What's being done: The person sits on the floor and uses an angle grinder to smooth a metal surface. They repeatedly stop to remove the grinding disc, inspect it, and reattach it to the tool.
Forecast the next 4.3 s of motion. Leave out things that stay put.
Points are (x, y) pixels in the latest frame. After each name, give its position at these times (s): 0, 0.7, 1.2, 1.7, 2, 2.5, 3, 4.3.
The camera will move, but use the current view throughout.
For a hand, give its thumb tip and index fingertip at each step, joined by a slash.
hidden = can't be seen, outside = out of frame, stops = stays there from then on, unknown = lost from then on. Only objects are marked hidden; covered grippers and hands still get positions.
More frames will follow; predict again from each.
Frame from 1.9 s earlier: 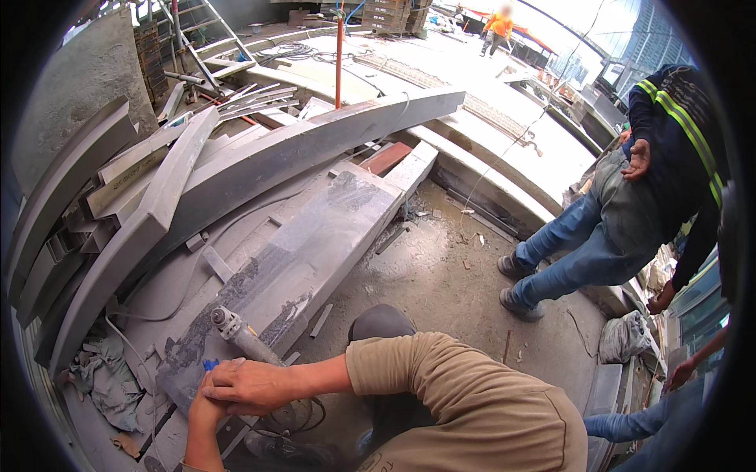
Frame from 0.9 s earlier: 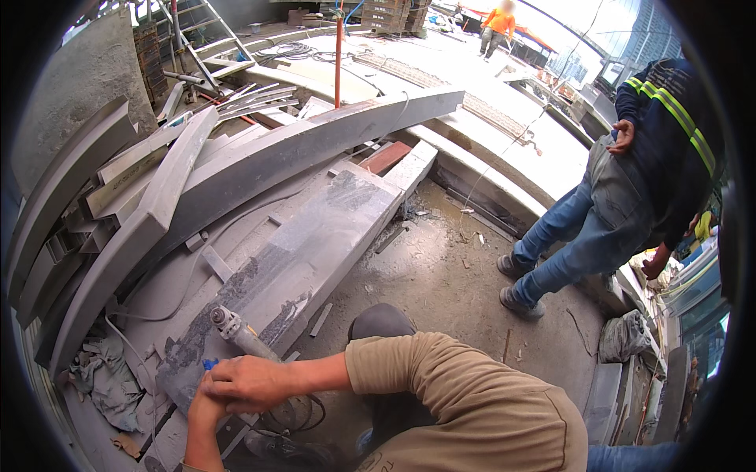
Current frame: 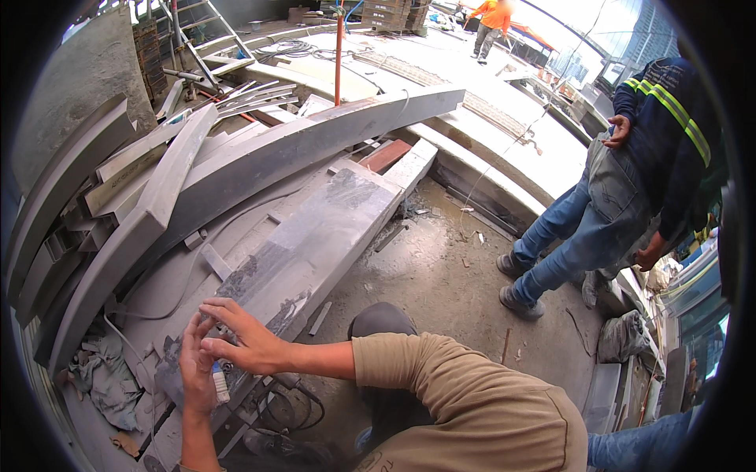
left hand: (201, 351)/(201, 313) (201, 356)/(202, 316) (199, 354)/(207, 319) (198, 339)/(223, 338) (194, 339)/(220, 339) (190, 339)/(219, 340) (192, 339)/(220, 340) (191, 341)/(221, 347)
right hand: (210, 348)/(203, 306) (211, 351)/(203, 313) (210, 346)/(199, 311) (216, 340)/(205, 323) (214, 343)/(206, 325) (213, 340)/(209, 320) (213, 342)/(208, 320) (210, 347)/(204, 325)

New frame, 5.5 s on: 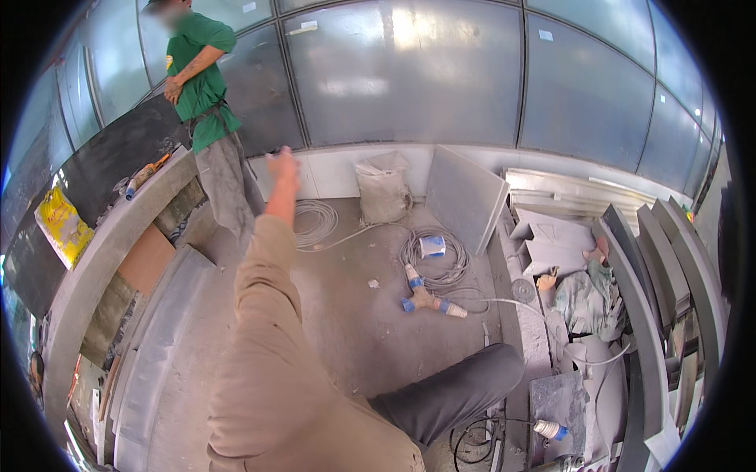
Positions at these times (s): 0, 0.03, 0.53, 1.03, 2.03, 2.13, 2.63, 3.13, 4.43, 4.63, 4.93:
left hand: (288, 149)/(271, 157) (274, 142)/(256, 151) (158, 91)/(143, 123) (574, 143)/(571, 141) (554, 416)/(566, 410) (555, 418)/(567, 413) (555, 427)/(567, 422) (553, 422)/(566, 418) stops

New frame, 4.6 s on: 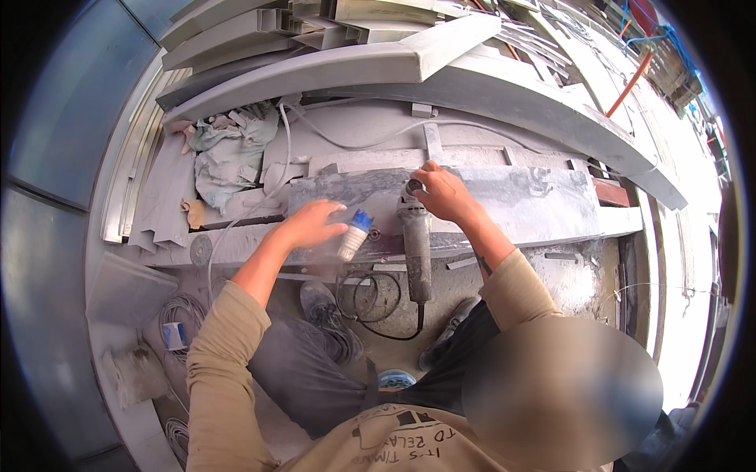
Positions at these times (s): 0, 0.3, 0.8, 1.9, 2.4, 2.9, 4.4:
left hand: (344, 230)/(343, 208) (345, 229)/(343, 208) (346, 229)/(344, 208) (345, 229)/(343, 208) (342, 230)/(340, 209) (342, 230)/(340, 208) (326, 232)/(326, 214)
right hand: (417, 194)/(415, 179) (419, 194)/(416, 180) (420, 193)/(410, 181) (420, 200)/(427, 187) (417, 199)/(412, 180) (416, 200)/(411, 181) (395, 228)/(394, 203)

